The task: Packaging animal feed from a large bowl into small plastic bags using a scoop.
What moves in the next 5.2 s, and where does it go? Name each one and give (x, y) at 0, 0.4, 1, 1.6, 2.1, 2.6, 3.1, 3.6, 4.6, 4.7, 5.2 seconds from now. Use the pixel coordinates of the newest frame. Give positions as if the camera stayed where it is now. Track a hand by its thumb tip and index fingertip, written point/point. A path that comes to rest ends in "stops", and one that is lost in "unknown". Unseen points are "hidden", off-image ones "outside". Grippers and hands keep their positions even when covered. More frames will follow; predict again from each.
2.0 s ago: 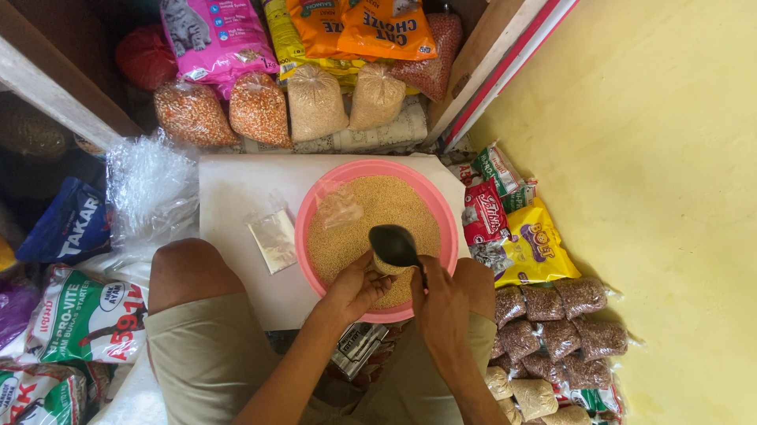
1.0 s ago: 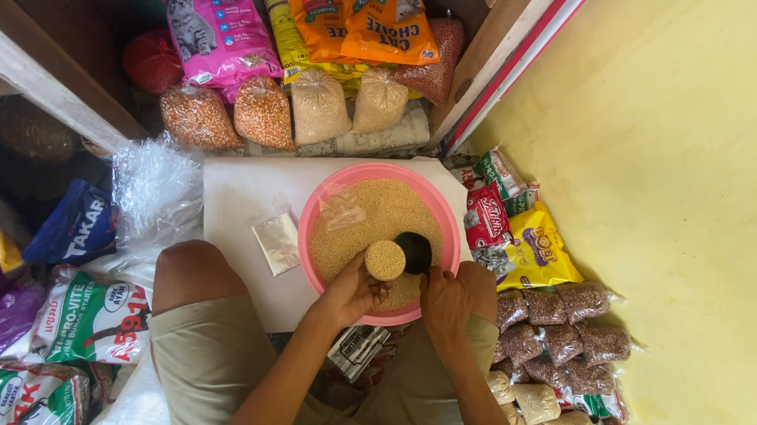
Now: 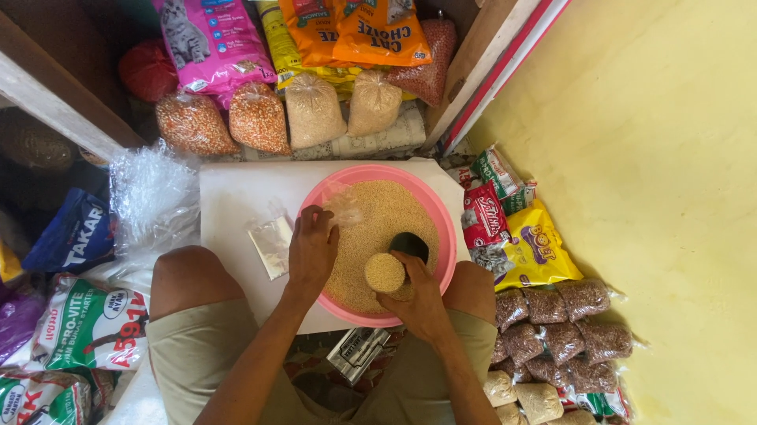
black plastic scoop: (409, 249) (409, 249) (409, 249) (409, 249) (409, 249) (409, 249) (409, 249) (405, 257) (394, 239) (397, 242) (398, 246)
small clear measuring cup: (384, 273) (381, 270) (385, 267) (388, 246) (388, 222) (388, 261) (362, 267) (349, 259) (356, 264) (360, 265) (384, 256)
small clear plastic bag: (341, 209) (375, 232) (376, 243) (367, 246) (361, 224) (341, 212) stops
left hand: (335, 228)/(332, 216) (360, 256)/(363, 247) (365, 264)/(368, 257) (365, 244)/(372, 244) (350, 211)/(356, 210) (338, 216)/(328, 213) (350, 242)/(357, 254) (335, 245)/(345, 252) (340, 248)/(351, 254) (345, 248)/(354, 254) (366, 245)/(378, 255)
right hand: (379, 297)/(391, 253) (375, 291)/(407, 235) (372, 284)/(394, 248) (371, 262)/(385, 222) (380, 228)/(400, 206) (375, 269)/(400, 244) (375, 288)/(382, 253) (412, 282)/(426, 286) (417, 250)/(416, 257) (422, 257)/(420, 262) (423, 267)/(423, 254)

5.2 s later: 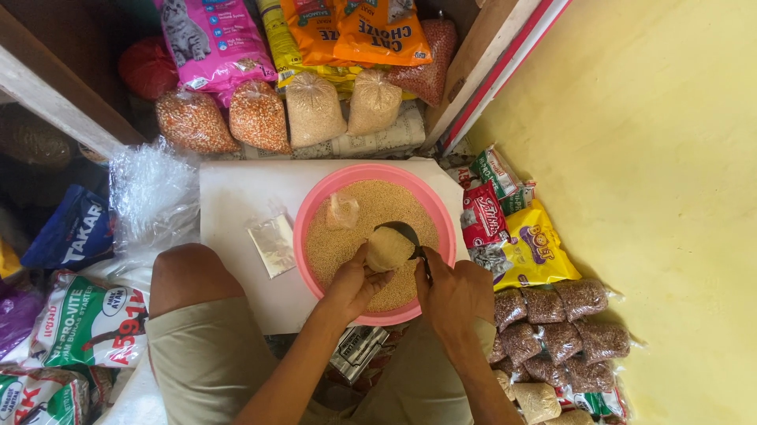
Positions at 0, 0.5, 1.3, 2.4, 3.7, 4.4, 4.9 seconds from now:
black plastic scoop: (397, 241) (404, 248) (400, 247) (391, 247) (387, 252) (407, 252) (402, 246)
small clear measuring cup: (382, 254) (363, 256) (386, 256) (387, 264) (377, 261) (377, 261) (386, 270)
left hand: (364, 242)/(376, 253) (341, 240)/(359, 253) (364, 247)/(376, 255) (372, 255)/(386, 255) (359, 248)/(372, 259) (358, 243)/(373, 259) (367, 247)/(378, 267)
right hand: (421, 264)/(421, 251) (422, 267)/(423, 261) (423, 273)/(426, 254) (416, 276)/(420, 255) (413, 276)/(412, 263) (414, 279)/(426, 270) (381, 294)/(394, 251)

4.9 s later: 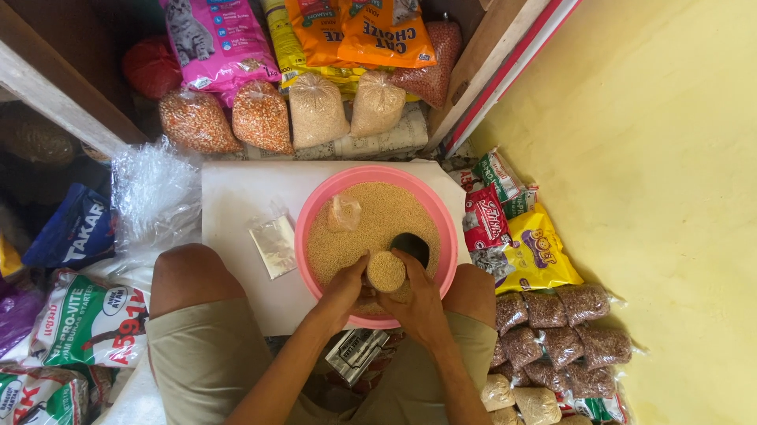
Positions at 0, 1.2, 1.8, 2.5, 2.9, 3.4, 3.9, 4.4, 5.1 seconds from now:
black plastic scoop: (410, 250) (410, 250) (410, 250) (410, 250) (410, 250) (410, 250) (410, 250) (400, 250) (396, 247)
small clear measuring cup: (386, 272) (373, 266) (381, 264) (368, 242) (379, 224) (401, 259) (365, 274) (340, 263) (344, 261)
small clear plastic bag: (344, 214) (358, 248) (362, 243) (343, 239) (347, 222) (345, 207) (359, 208) stops
left hand: (367, 248)/(378, 268) (366, 251)/(373, 242) (365, 252)/(364, 247) (357, 232)/(362, 230) (351, 208)/(357, 209) (343, 195)/(341, 193) (347, 252)/(368, 265) (317, 238)/(343, 252) (320, 237)/(345, 256)
right hand: (380, 295)/(394, 252) (360, 285)/(375, 246) (361, 280)/(384, 250) (362, 264)/(378, 226) (368, 246)/(391, 198) (387, 275)/(410, 240) (371, 291)/(394, 255) (421, 264)/(425, 262) (413, 260)/(420, 262)

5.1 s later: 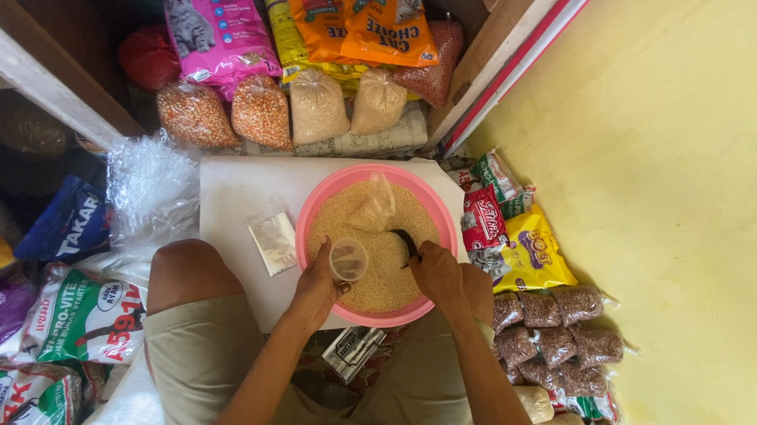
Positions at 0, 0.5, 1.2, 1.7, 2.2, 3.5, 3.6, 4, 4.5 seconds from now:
black plastic scoop: (400, 247) (404, 257) (390, 245) (393, 265) (409, 256) (389, 259) (392, 254) (386, 264) (389, 255)
small clear measuring cup: (348, 260) (356, 257) (369, 259) (351, 254) (366, 256) (379, 270) (382, 268) (374, 268) (382, 270)
left hand: (324, 236)/(349, 255) (342, 239)/(355, 251) (347, 243)/(368, 258) (331, 238)/(349, 250) (345, 244)/(353, 262) (366, 260)/(380, 266) stops
right hand: (415, 260)/(422, 262) (430, 272)/(433, 273) (411, 272)/(416, 254) (414, 278)/(414, 276) (434, 274)/(434, 269) (412, 284)/(416, 270) (412, 283)/(416, 266) (411, 288)/(415, 272) (411, 282)/(416, 266)

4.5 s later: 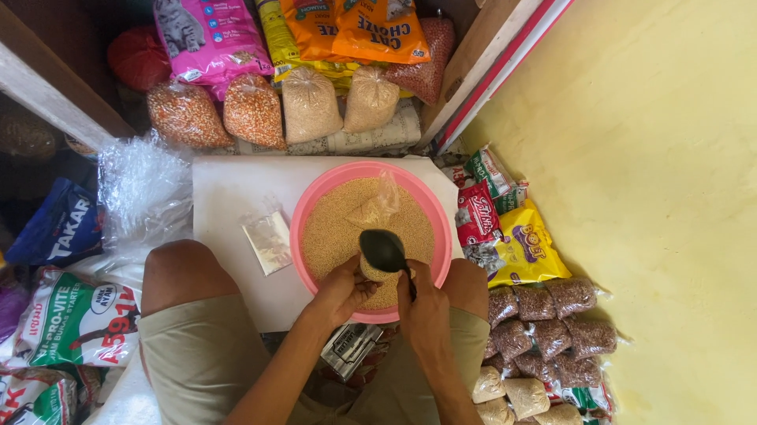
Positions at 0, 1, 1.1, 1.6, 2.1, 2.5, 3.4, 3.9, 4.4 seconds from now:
black plastic scoop: (382, 250) (404, 254) (406, 253) (394, 249) stops
small clear measuring cup: (376, 267) (373, 263) (375, 262) (394, 268) (397, 268) (391, 266) (392, 247) (385, 232) (386, 271)
small clear plastic bag: (376, 204) (376, 204) (376, 204) (376, 204) (377, 206) (373, 227) (370, 226) (363, 229) (369, 224)
left hand: (358, 256)/(375, 263) (354, 244)/(364, 265) (355, 244)/(366, 265) (374, 226)/(371, 240) (375, 204)/(378, 206) (368, 244)/(374, 243) (373, 244)/(377, 241) (369, 235)/(374, 233) (352, 214)/(360, 216)
right hand: (405, 278)/(410, 262) (415, 274)/(423, 270) (411, 278)/(421, 265) (379, 286)/(401, 247) (386, 290)/(406, 245) (381, 287)/(398, 245) (383, 266)/(394, 227) (385, 254)/(388, 211) (371, 289)/(392, 248)

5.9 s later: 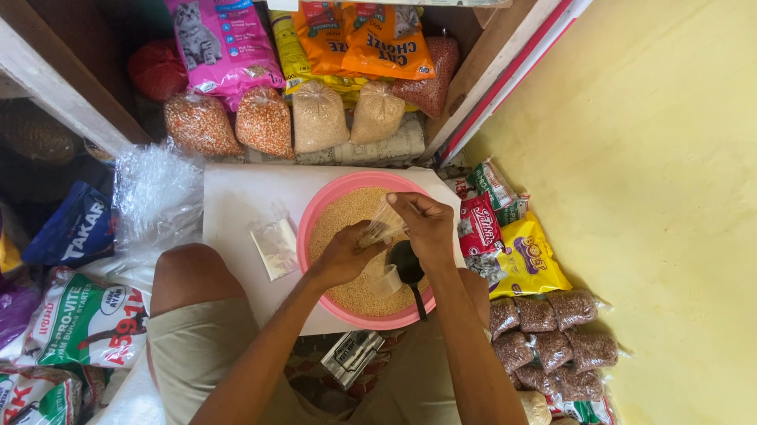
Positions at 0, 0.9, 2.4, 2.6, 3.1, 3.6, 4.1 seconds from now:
small clear plastic bag: (377, 229) (365, 200) (353, 213) (359, 220) (368, 215) (372, 216) (375, 224)
left hand: (380, 244)/(388, 235) (360, 202)/(365, 209) (341, 191)/(355, 206) (348, 195)/(366, 210) (363, 197)/(382, 208) (367, 183)/(380, 197) (369, 188)/(377, 201)
right hand: (393, 197)/(392, 199) (375, 238)/(379, 215) (364, 261)/(382, 203) (349, 256)/(382, 216) (367, 251)/(384, 211) (385, 247)/(381, 218) (391, 220)/(379, 215)

